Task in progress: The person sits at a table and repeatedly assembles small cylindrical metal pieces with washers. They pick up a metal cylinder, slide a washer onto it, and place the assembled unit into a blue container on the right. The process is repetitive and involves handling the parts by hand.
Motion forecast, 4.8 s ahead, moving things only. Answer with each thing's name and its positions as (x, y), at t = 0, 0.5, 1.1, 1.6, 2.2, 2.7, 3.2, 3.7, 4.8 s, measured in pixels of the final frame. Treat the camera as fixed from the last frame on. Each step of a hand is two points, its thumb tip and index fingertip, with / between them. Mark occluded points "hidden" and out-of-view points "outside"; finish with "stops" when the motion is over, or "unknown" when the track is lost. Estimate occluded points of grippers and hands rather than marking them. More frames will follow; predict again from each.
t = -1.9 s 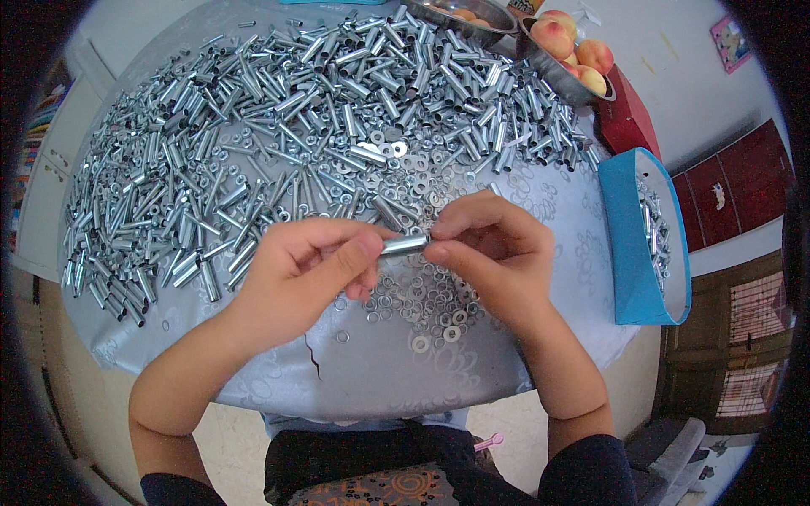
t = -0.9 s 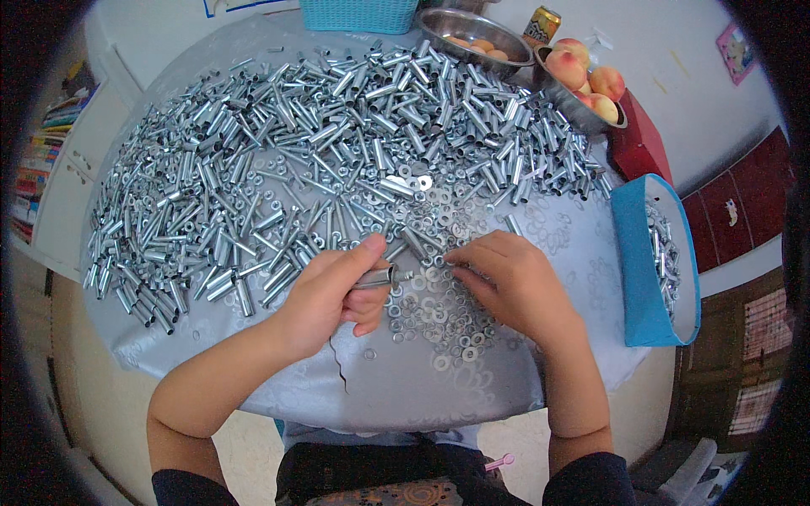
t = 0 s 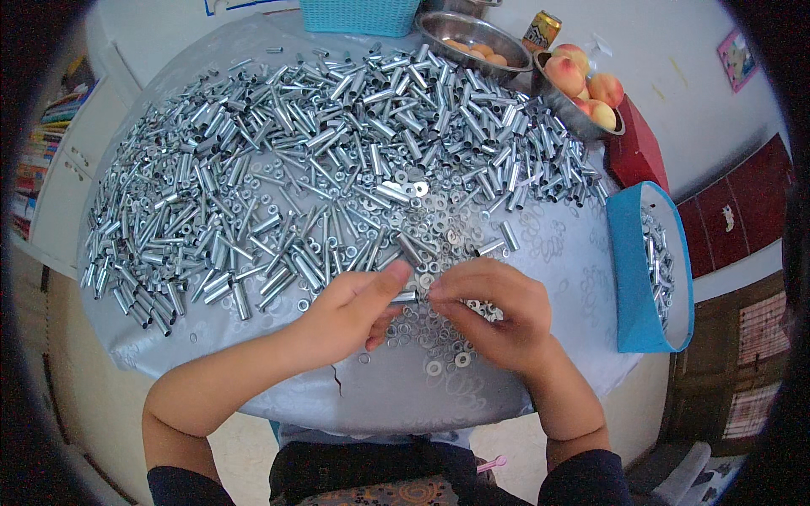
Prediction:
metal sleeve with bolt: (400, 296) (403, 304) (383, 291) (396, 301) (398, 299) (397, 294) (399, 295) (410, 313) (412, 321)
hex nut: hidden hidden hidden hidden (431, 273) (429, 284) (427, 290) (427, 313) (430, 320)
left hand: (397, 262)/(385, 322) (402, 271)/(392, 326) (378, 247)/(367, 316) (395, 263)/(379, 325) (395, 264)/(379, 324) (394, 261)/(377, 321) (391, 264)/(382, 324) (407, 307)/(391, 316) (411, 313)/(396, 324)
right hand: (442, 312)/(438, 293) (431, 317)/(428, 293) (442, 280)/(439, 260) (446, 276)/(442, 256) (444, 285)/(443, 264) (433, 303)/(435, 272) (430, 311)/(432, 278) (430, 323)/(427, 306) (428, 341)/(425, 319)

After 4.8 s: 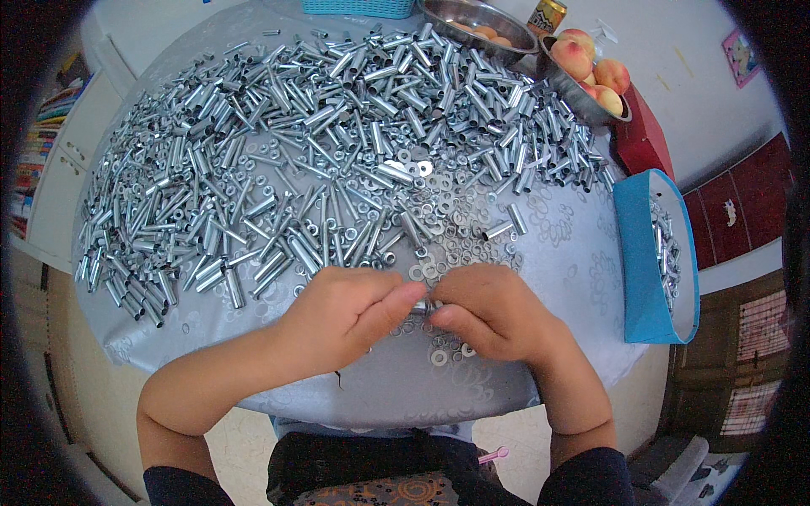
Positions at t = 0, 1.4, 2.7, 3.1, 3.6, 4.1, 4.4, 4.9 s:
right hand: (433, 330)/(430, 305) (429, 320)/(430, 292) (430, 333)/(430, 302) (430, 335)/(432, 302) (431, 335)/(434, 307) (429, 337)/(427, 299) (428, 341)/(427, 295) (438, 324)/(434, 290)

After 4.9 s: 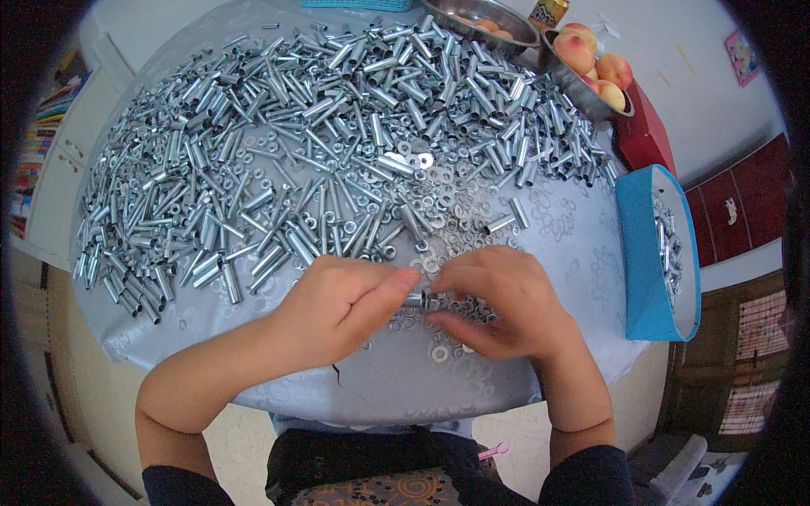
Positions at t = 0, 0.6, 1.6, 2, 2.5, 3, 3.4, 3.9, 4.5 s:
metal sleeve: (411, 221) (411, 221) (411, 221) (411, 221) (411, 221) (428, 239) (432, 247) (436, 248) (440, 266)
long metal bolt: hidden hidden hidden hidden hidden hidden hidden (402, 231) (410, 264)
left hand: (407, 287)/(395, 301) (414, 304)/(393, 304) (377, 257)/(382, 213) (372, 245)/(374, 209) (374, 257)/(355, 222) (363, 248)/(363, 209) (362, 247)/(368, 226) (378, 247)/(377, 229) (403, 277)/(406, 260)
right hand: (439, 320)/(435, 284) (429, 303)/(432, 310) (709, 229)/(678, 183) (580, 173)/(562, 181) (428, 282)/(416, 247) (448, 265)/(438, 249) (444, 266)/(434, 247) (446, 268)/(437, 226) (442, 277)/(422, 235)

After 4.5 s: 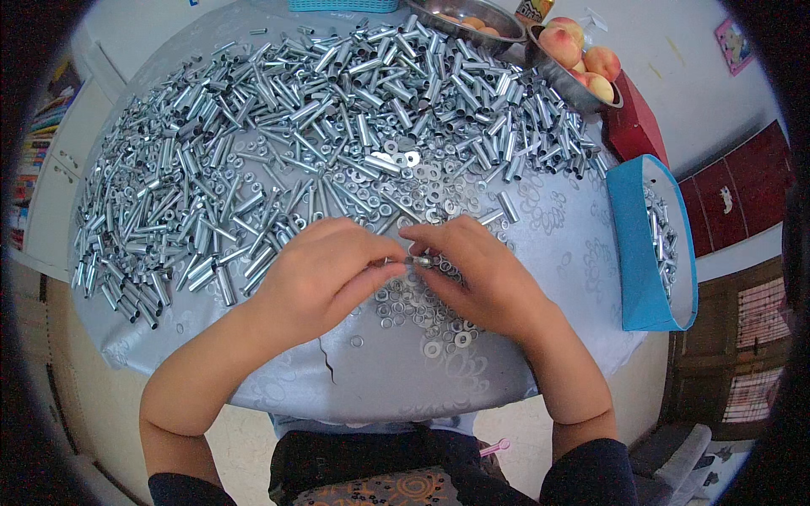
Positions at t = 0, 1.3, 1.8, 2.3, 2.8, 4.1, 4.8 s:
metal sleeve: (427, 262) (387, 209) (398, 219) (401, 222) (407, 241) (405, 242) (422, 265)
long metal bolt: (396, 261) (416, 206) (424, 217) (427, 220) (433, 239) (435, 240) (438, 270)
flat metal washer: hidden hidden hidden hidden (443, 238) (427, 240) (426, 270)
left hand: (390, 274)/(392, 257) (367, 216)/(366, 238) (379, 226)/(374, 240) (382, 229)/(375, 245) (387, 250)/(376, 261) (379, 248)/(382, 257) (392, 271)/(393, 281)
right hand: (430, 273)/(408, 232) (441, 272)/(442, 248) (424, 277)/(417, 256) (425, 275)/(422, 259) (442, 251)/(446, 236) (452, 244)/(445, 233) (441, 274)/(447, 252)

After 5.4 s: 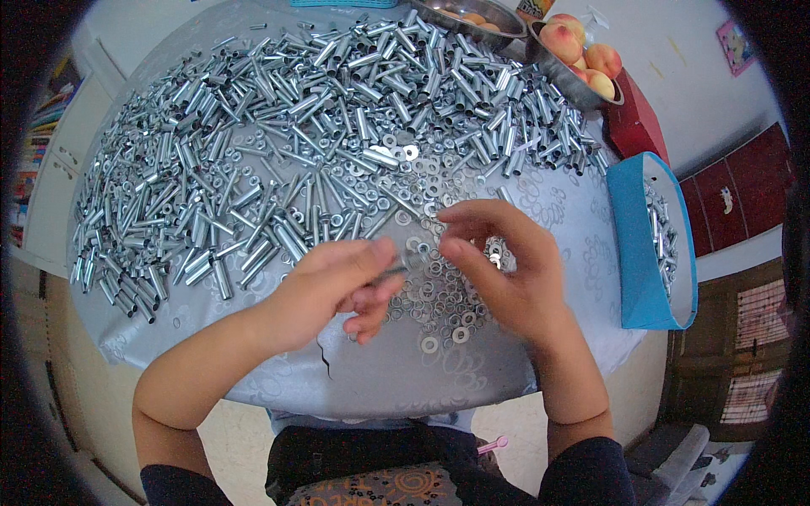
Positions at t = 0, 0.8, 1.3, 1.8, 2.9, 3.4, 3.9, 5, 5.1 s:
metal sleeve: (389, 271) (386, 261) (396, 271) (395, 264) (398, 271) (391, 257) (400, 263) (407, 245) (407, 257)
long metal bolt: (436, 282) (411, 255) (414, 257) (417, 259) (421, 266) hidden hidden hidden hidden
flat metal washer: (421, 284) (404, 256) (410, 268) (407, 261) (411, 268) (404, 254) (407, 263) (445, 247) (445, 259)
small spring washer: hidden (431, 248) (427, 257) (421, 258) (415, 268) (408, 254) hidden hidden hidden
hex nut: hidden hidden hidden hidden (415, 246) (420, 251) (418, 262) (458, 248) (454, 260)
left hand: (384, 238)/(379, 300) (380, 224)/(367, 287) (390, 244)/(374, 298) (388, 236)/(370, 292) (392, 246)/(375, 300) (382, 235)/(374, 288) (392, 262)/(389, 289) (366, 230)/(407, 237) (358, 249)/(412, 239)
right hand: (443, 258)/(446, 237) (444, 256)/(444, 243) (431, 268)/(437, 250) (433, 269)/(440, 249) (434, 260)/(422, 240) (431, 268)/(423, 241) (421, 283)/(420, 246) (434, 277)/(427, 234) (436, 282)/(428, 238)

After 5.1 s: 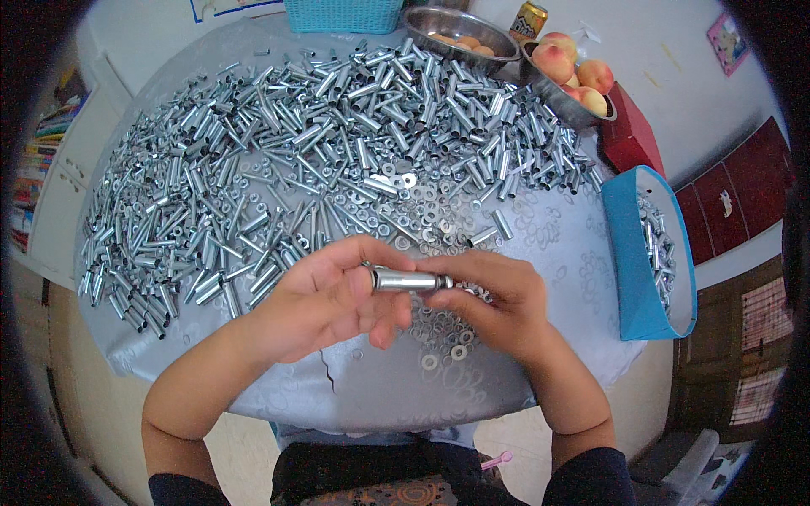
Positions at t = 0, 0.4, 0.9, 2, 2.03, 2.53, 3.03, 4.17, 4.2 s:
metal sleeve: (404, 281) (408, 290) (402, 285) (401, 267) (401, 267) (400, 263) (410, 272) (402, 267) (404, 268)
flat metal washer: (438, 282) (444, 286) (439, 288) hidden hidden hidden (439, 266) (427, 268) (428, 268)
hex nut: (448, 282) (455, 285) (452, 291) (436, 267) (436, 268) (436, 264) (457, 266) (440, 270) (441, 271)
left hand: (358, 274)/(409, 264) (358, 285)/(411, 272) (356, 271)/(404, 271) (366, 258)/(399, 255) (366, 256)/(399, 254) (361, 256)/(395, 251) (375, 270)/(409, 265) (370, 260)/(403, 256) (371, 260)/(403, 255)
right hand: (432, 302)/(424, 263) (434, 307)/(428, 265) (437, 322)/(439, 271) (440, 279)/(439, 252) (440, 280)/(441, 249) (438, 282)/(437, 253) (453, 281)/(458, 251) (440, 288)/(446, 255) (441, 289)/(448, 254)

